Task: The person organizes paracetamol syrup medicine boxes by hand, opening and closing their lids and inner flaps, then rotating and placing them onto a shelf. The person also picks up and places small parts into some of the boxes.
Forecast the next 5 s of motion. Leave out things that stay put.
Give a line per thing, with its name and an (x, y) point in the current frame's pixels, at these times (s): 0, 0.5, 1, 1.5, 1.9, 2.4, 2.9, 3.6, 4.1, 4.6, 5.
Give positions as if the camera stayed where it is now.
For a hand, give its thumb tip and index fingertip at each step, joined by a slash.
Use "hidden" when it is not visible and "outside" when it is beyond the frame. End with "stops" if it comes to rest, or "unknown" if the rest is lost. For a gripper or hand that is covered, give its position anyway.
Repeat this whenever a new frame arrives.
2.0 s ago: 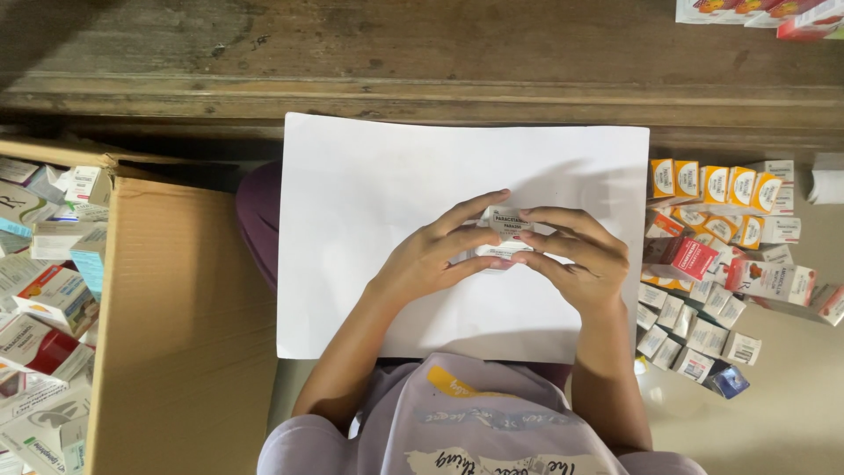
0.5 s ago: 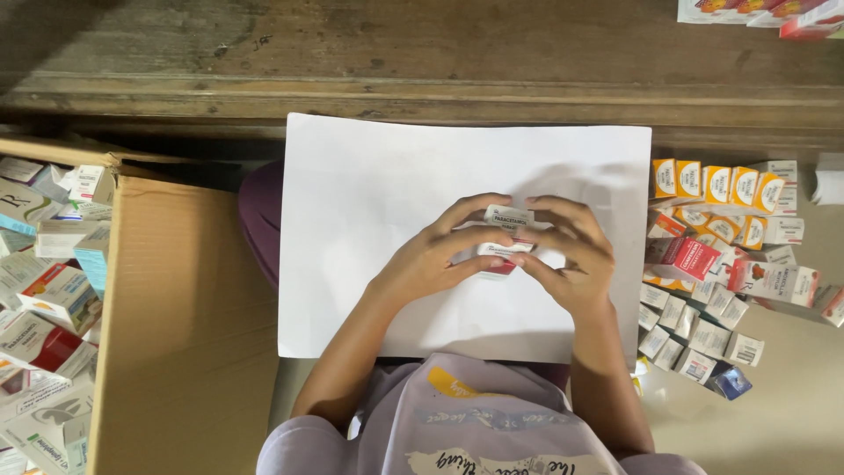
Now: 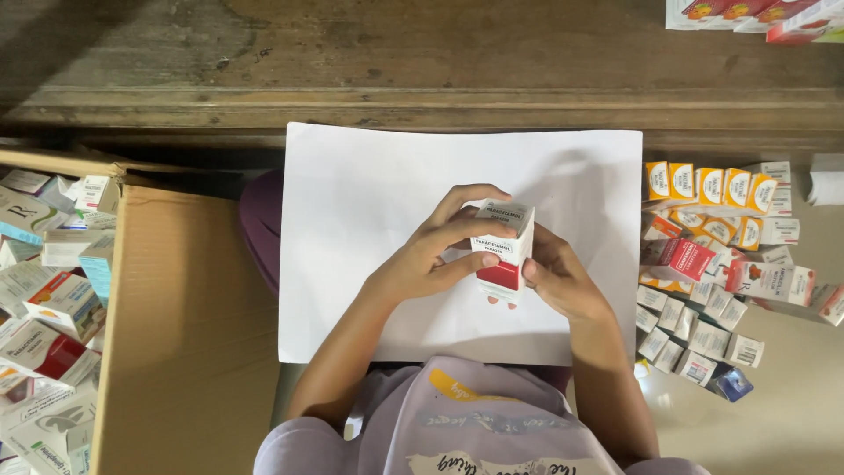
white and red paracetamol syrup box: (502, 247) (519, 224) (508, 232) (510, 236) (508, 235) (516, 228) (510, 220) (497, 224) (501, 227) (494, 236) (500, 244)
left hand: (495, 262)/(512, 234) (498, 246)/(494, 221) (515, 270)/(501, 188) (514, 273)/(503, 200) (513, 274)/(498, 194) (514, 272)/(521, 222) (512, 259)/(503, 203) (506, 265)/(510, 222) (509, 265)/(516, 235) (497, 269)/(501, 244) (490, 273)/(479, 231)
right hand: (532, 268)/(501, 229) (516, 256)/(538, 213) (547, 241)/(533, 201) (527, 252)/(537, 223) (524, 246)/(533, 227) (544, 248)/(555, 233) (534, 235)/(543, 241) (514, 242)/(531, 237) (511, 243)/(535, 242) (511, 265)/(514, 249) (527, 249)/(489, 241)

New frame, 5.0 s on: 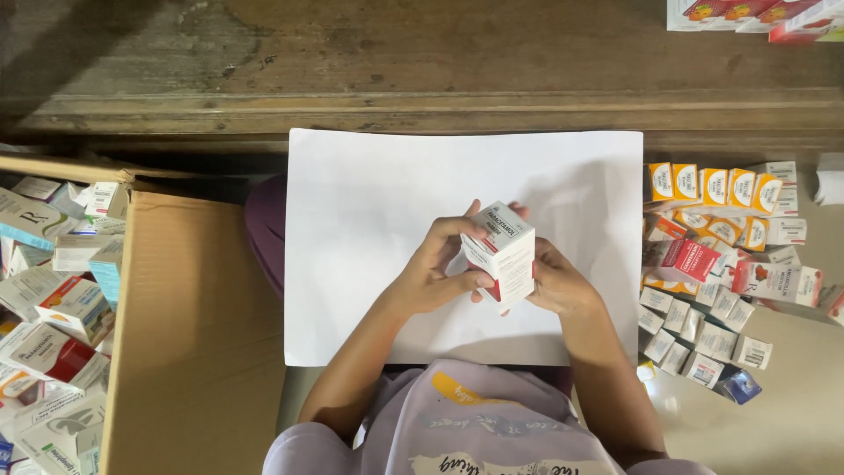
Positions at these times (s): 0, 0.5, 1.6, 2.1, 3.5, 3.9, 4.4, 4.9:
white and red paracetamol syrup box: (501, 253) (533, 169) outside outside outside stops
white and red paracetamol syrup box: (786, 230) (786, 230) (786, 230) (786, 230) (786, 230) (786, 230) (810, 248) outside
left hand: (492, 282)/(480, 240) (512, 211)/(508, 174) (626, 13)/outside outside outside (779, 257)/(800, 255) (750, 265)/(772, 257) outside
right hand: (529, 257)/(492, 250) (541, 211)/(548, 201) (644, 20)/(660, 8) (662, 10)/outside (819, 161)/(822, 148) (809, 257)/outside (791, 259)/(824, 254) outside

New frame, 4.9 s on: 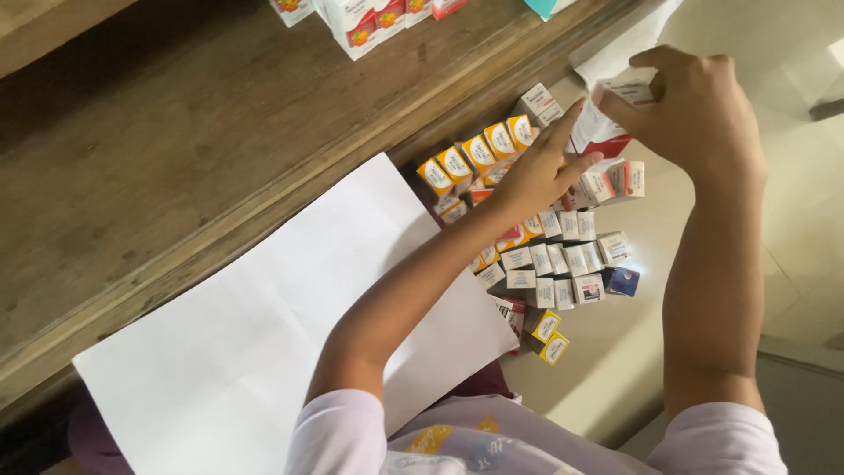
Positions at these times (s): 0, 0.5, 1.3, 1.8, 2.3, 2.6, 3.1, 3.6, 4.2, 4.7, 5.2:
white and red paracetamol syrup box: (611, 119) (286, 369) (204, 469) (207, 464) (227, 454) (238, 443) (238, 446) (239, 446) (236, 460) (229, 468) outside
left hand: (600, 160)/(579, 99) (452, 239)/(423, 185) (356, 391)/(289, 354) (340, 392)/(283, 352) (331, 388)/(311, 345) (323, 384)/(305, 348) (325, 383)/(317, 354) (329, 385)/(322, 354) (310, 376)/(340, 344) (304, 381)/(338, 341) (318, 392)/(303, 354)
right hand: (598, 94)/(640, 62) (497, 183)/(481, 133) (352, 338)/(334, 312) (353, 341)/(339, 327) (356, 343)/(339, 324) (355, 351)/(342, 333) (353, 357)/(344, 337) (353, 360)/(345, 341) (355, 358)/(346, 344) (350, 363)/(343, 351) (356, 360)/(340, 343)

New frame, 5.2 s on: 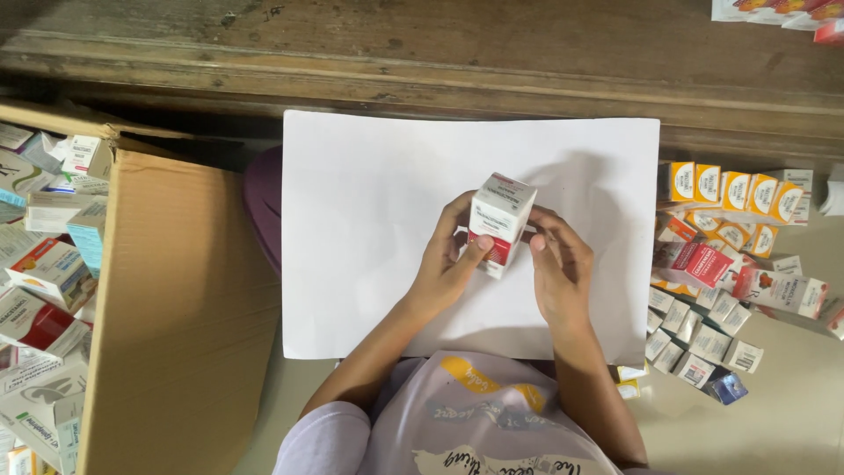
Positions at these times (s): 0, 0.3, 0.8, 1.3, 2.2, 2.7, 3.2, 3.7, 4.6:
white and red paracetamol syrup box: (498, 224) (514, 225) (518, 233) (521, 248) (510, 243) (504, 240) (502, 236) (501, 234) (525, 256)
left hand: (484, 236)/(484, 196) (516, 259)/(481, 205) (508, 264)/(494, 206) (521, 281)/(498, 235) (522, 275)/(482, 224) (502, 272)/(490, 215) (501, 268)/(503, 229) (509, 268)/(509, 225) (519, 303)/(494, 245)
right hand: (533, 239)/(527, 214) (492, 258)/(520, 212) (518, 257)/(531, 206) (541, 265)/(524, 219) (527, 257)/(533, 233) (516, 252)/(532, 220) (500, 260)/(524, 202) (511, 257)/(528, 202) (580, 212)/(567, 229)

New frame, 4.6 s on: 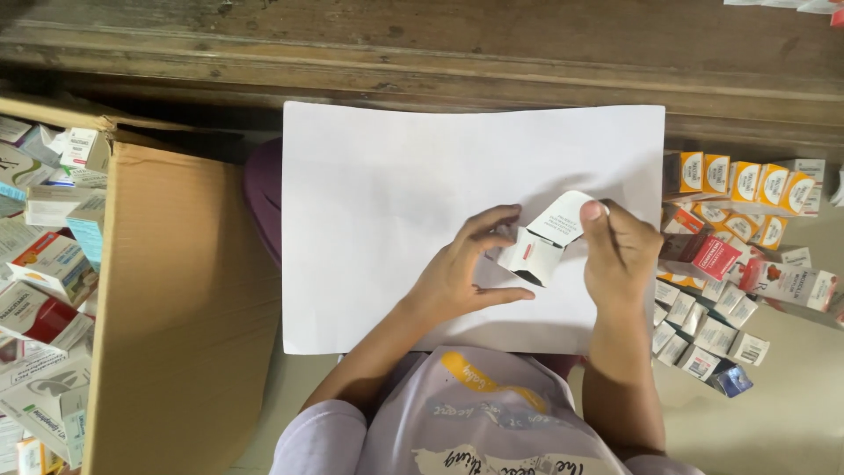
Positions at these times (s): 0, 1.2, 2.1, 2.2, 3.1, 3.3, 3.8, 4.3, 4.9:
white and red paracetamol syrup box: (534, 251) (525, 250) (517, 253) (517, 254) (524, 258) (523, 259) (523, 255) stops
left hand: (528, 298)/(503, 240) (510, 278)/(504, 216) (504, 284)/(515, 238) (496, 289)/(533, 254) (517, 279)/(482, 244) (508, 285)/(479, 244) (507, 281)/(491, 237) (503, 282)/(487, 237) (498, 274)/(520, 252)
right hand: (590, 204)/(577, 223) (516, 274)/(547, 185) (572, 270)/(546, 200) (572, 270)/(547, 201) (567, 269)/(578, 209) (570, 273)/(583, 229) (564, 273)/(559, 215) (564, 267)/(559, 216) (616, 245)/(585, 210)

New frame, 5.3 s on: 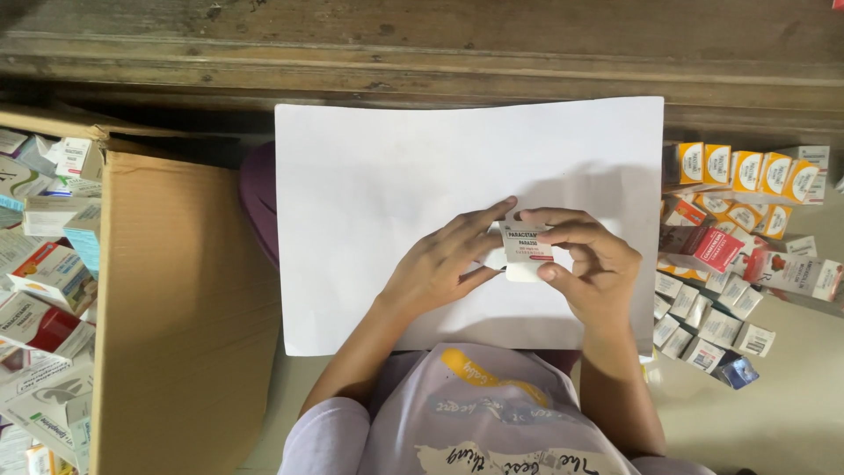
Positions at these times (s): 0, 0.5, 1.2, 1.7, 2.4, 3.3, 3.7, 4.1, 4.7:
white and red paracetamol syrup box: (526, 249) (521, 243) (516, 245) (508, 244) (513, 246) (517, 244) (516, 245) (517, 259) (519, 275)
left hand: (496, 271)/(496, 242) (512, 278)/(503, 234) (512, 283)/(519, 249) (505, 278)/(510, 254) (507, 283)/(508, 247) (514, 280)/(509, 240) (511, 283)/(506, 237) (512, 297)/(499, 229) (507, 299)/(507, 247)
right hand: (538, 266)/(543, 237) (524, 262)/(542, 244) (512, 274)/(546, 252) (512, 276)/(534, 263) (514, 270)/(539, 259) (529, 256)/(544, 244) (529, 248)/(547, 246) (528, 273)/(538, 239) (551, 257)/(561, 246)

